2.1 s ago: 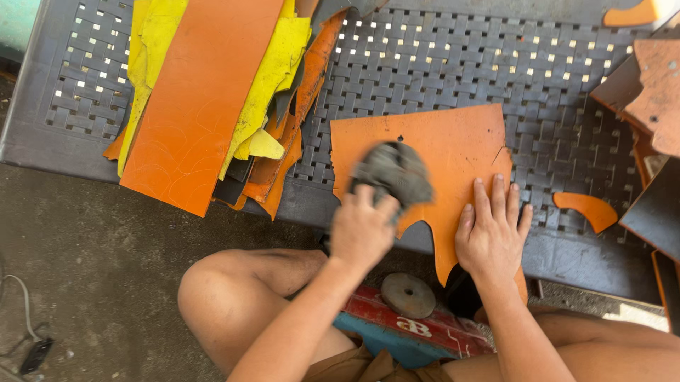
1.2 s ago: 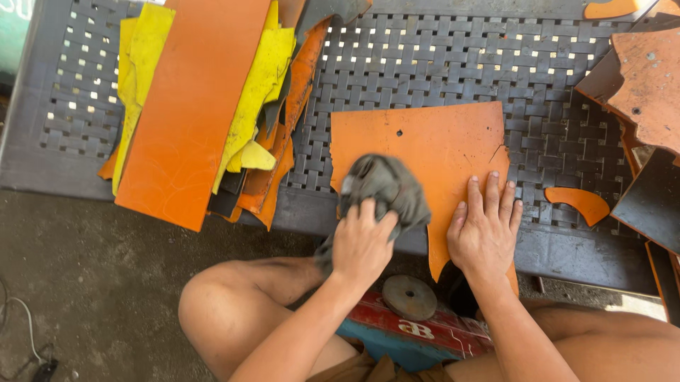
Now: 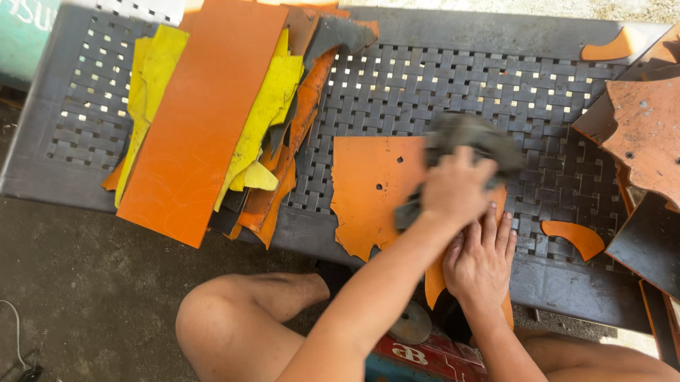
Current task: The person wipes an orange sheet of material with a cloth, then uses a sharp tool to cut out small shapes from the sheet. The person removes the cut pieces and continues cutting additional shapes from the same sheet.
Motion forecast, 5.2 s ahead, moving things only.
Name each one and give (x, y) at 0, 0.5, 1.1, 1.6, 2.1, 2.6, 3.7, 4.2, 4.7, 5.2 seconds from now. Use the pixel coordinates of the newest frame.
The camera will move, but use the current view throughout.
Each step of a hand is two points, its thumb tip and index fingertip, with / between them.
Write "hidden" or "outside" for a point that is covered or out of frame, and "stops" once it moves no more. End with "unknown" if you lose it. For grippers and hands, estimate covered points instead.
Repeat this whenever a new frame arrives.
dark grey-green cloth: (471, 152) (372, 134) (297, 186) (390, 165) (494, 261) (414, 133) (404, 182) (408, 15) (379, 63) (379, 63)
jagged orange sheet with holes: (420, 194) (420, 194) (437, 214) (463, 233) (455, 226) (480, 227) (485, 226) (461, 211) stops
left hand: (491, 194)/(486, 173) (416, 150)/(396, 146) (292, 199)/(274, 184) (367, 188)/(365, 170) (457, 288)/(462, 263) (405, 128)/(395, 110) (396, 218)/(412, 210) (412, 52)/(427, 22) (394, 249)/(401, 193) (394, 263)/(386, 232)
right hand: (460, 239)/(475, 217) (462, 237)/(482, 213) (451, 299)/(511, 264) (457, 327)/(527, 287) (449, 326)/(524, 304) (448, 324)/(524, 291) (449, 323)/(526, 292) (449, 317)/(528, 286) (539, 306)/(589, 307) (540, 292)/(547, 295)

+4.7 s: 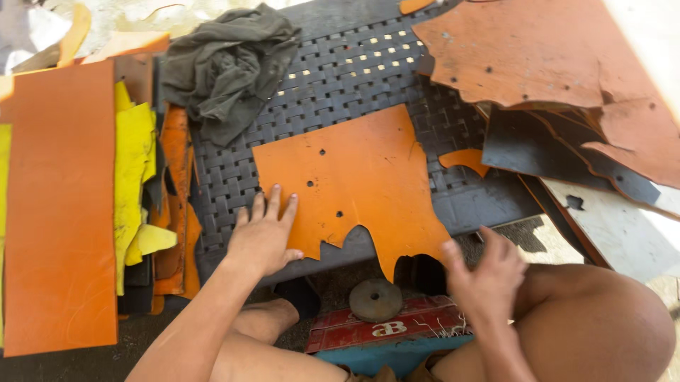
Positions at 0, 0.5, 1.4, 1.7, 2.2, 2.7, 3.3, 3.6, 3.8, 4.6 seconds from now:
jagged orange sheet with holes: (354, 186) (354, 186) (354, 186) (354, 186) (354, 186) (370, 199) (357, 202) (351, 202) stops
small curved orange template piece: (465, 159) (465, 159) (465, 159) (465, 159) (465, 159) (409, 204) (278, 198) (290, 204) stops
awl with brown wooden handle: hidden hidden hidden hidden (433, 168) (411, 165) (310, 201) (294, 207) (294, 208) (297, 212)
left hand: (304, 249)/(294, 193) (302, 265)/(291, 236) (305, 244)/(289, 219) (298, 249)/(266, 209) (299, 248)/(268, 206) (317, 253)/(284, 214) (249, 231)/(247, 198) (265, 231)/(260, 192) (259, 225)/(258, 191) (272, 220)/(261, 190)
right hand: (446, 247)/(486, 230) (467, 227)/(475, 226) (515, 279)/(513, 274) (530, 259)/(540, 246) (443, 182)/(445, 171) (400, 194)/(403, 183) (291, 220)/(294, 186) (279, 225)/(277, 192) (277, 233)/(278, 194) (281, 221)/(279, 197)

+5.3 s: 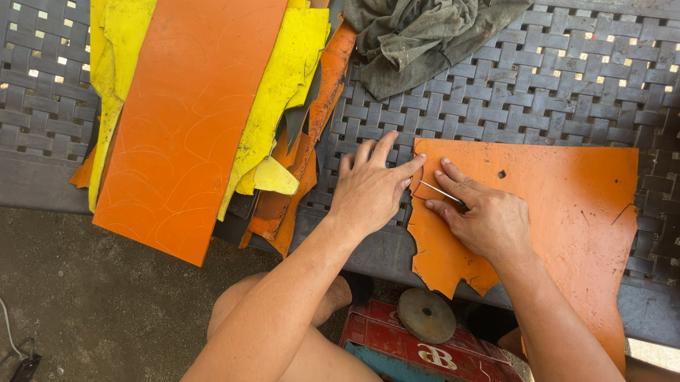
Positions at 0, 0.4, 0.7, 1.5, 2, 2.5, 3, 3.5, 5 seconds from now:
awl with brown wooden handle: (455, 198) (455, 199) (455, 199) (456, 200) (456, 201) (562, 200) (552, 208) (511, 135) (474, 251)
left hand: (406, 181)/(421, 162) (408, 185)/(421, 161) (416, 187)/(421, 160) (426, 194)/(422, 158) (418, 190)/(420, 161) (412, 189)/(406, 189) (416, 194)/(412, 187) (416, 193)/(410, 181) (413, 191)/(408, 190)
right hand: (429, 205)/(439, 177) (428, 204)/(439, 178) (429, 204)/(439, 177) (431, 205)/(438, 177) (430, 206)/(438, 179) (570, 186)/(564, 169) (526, 196)/(521, 173) (496, 104)/(463, 133) (453, 225)/(445, 220)

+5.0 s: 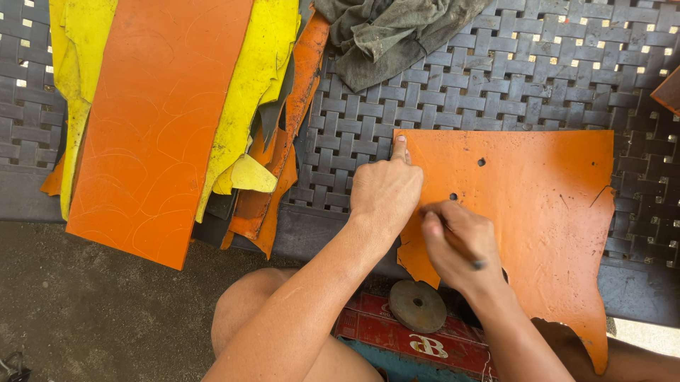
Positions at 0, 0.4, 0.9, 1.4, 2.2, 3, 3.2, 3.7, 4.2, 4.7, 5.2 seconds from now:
awl with brown wooden handle: (457, 242) (489, 221) (509, 196) (458, 205) (508, 218) (472, 231) (466, 227) (488, 226) (459, 248) (445, 237) (509, 236)
left hand: (395, 186)/(390, 185) (394, 184)/(393, 185) (396, 181)/(391, 186) (405, 185)/(394, 169) (404, 179)/(393, 177) (400, 182)/(396, 181) (401, 182)/(396, 182) (402, 180)/(399, 181) (409, 167)/(412, 170) (413, 172)/(416, 170) (413, 178)/(415, 173)
right hand: (435, 218)/(428, 213) (460, 205)/(443, 207) (473, 182)/(458, 188) (425, 198)/(450, 182) (490, 186)/(477, 174) (451, 201)/(447, 203) (448, 199)/(444, 202) (460, 206)/(449, 212) (431, 218)/(424, 219) (416, 212)/(423, 221) (483, 201)/(490, 208)

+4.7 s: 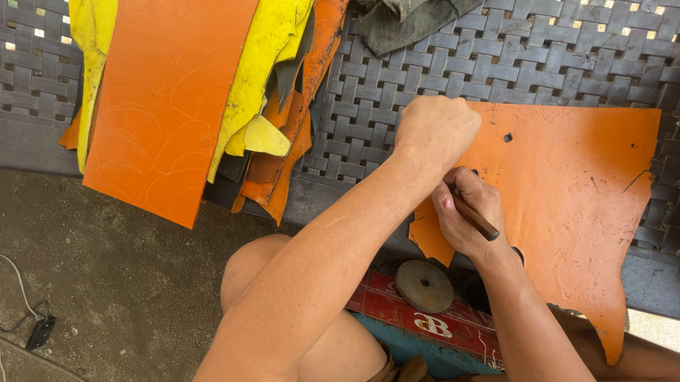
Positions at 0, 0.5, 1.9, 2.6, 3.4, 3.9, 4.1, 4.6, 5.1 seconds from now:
small curved orange template piece: hidden hidden (421, 141) (421, 141) (421, 141) (421, 141) (421, 141) (415, 154) (448, 198)
awl with brown wooden handle: (465, 209) (538, 207) (422, 101) (421, 50) (420, 47) (417, 52) (421, 45) (627, 125) (588, 201)
left hand: (436, 141)/(439, 139) (436, 147)/(438, 142) (455, 146)/(452, 139) (446, 135)/(442, 114) (444, 136)/(442, 114) (444, 140)/(443, 113) (447, 139)/(442, 123) (445, 200)/(433, 177) (425, 188)/(439, 179)
right hand: (437, 182)/(443, 192) (512, 170)/(519, 178) (393, 133)/(417, 140) (392, 71)/(419, 85) (397, 67)/(419, 84) (396, 74)/(418, 88) (402, 67)/(416, 79) (641, 106)/(621, 124) (565, 170)/(558, 163)

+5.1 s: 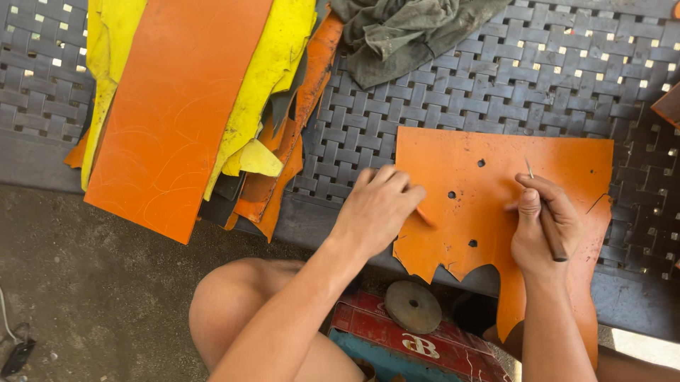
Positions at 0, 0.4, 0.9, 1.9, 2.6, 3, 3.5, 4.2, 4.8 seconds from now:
small curved orange template piece: (422, 212) (424, 178) (438, 151) (439, 150) (439, 150) (438, 151) (445, 144) stops
awl with brown wooden handle: (546, 218) (469, 218) (466, 200) (465, 202) (465, 203) (465, 203) (468, 201) (484, 141) (483, 142)
left hand: (403, 204)/(416, 196) (415, 213)/(416, 177) (434, 188)/(433, 155) (425, 180)/(429, 154) (416, 178)/(430, 153) (420, 176)/(430, 151) (430, 179)/(435, 151) (417, 182)/(433, 153) (419, 179)/(435, 149)
right hand: (525, 189)/(520, 183) (434, 220)/(449, 193) (432, 198)/(445, 174) (432, 197)/(443, 176) (433, 196)/(443, 177) (433, 196)/(443, 177) (439, 199)/(448, 176) (454, 133)/(455, 124) (450, 132)/(453, 124)

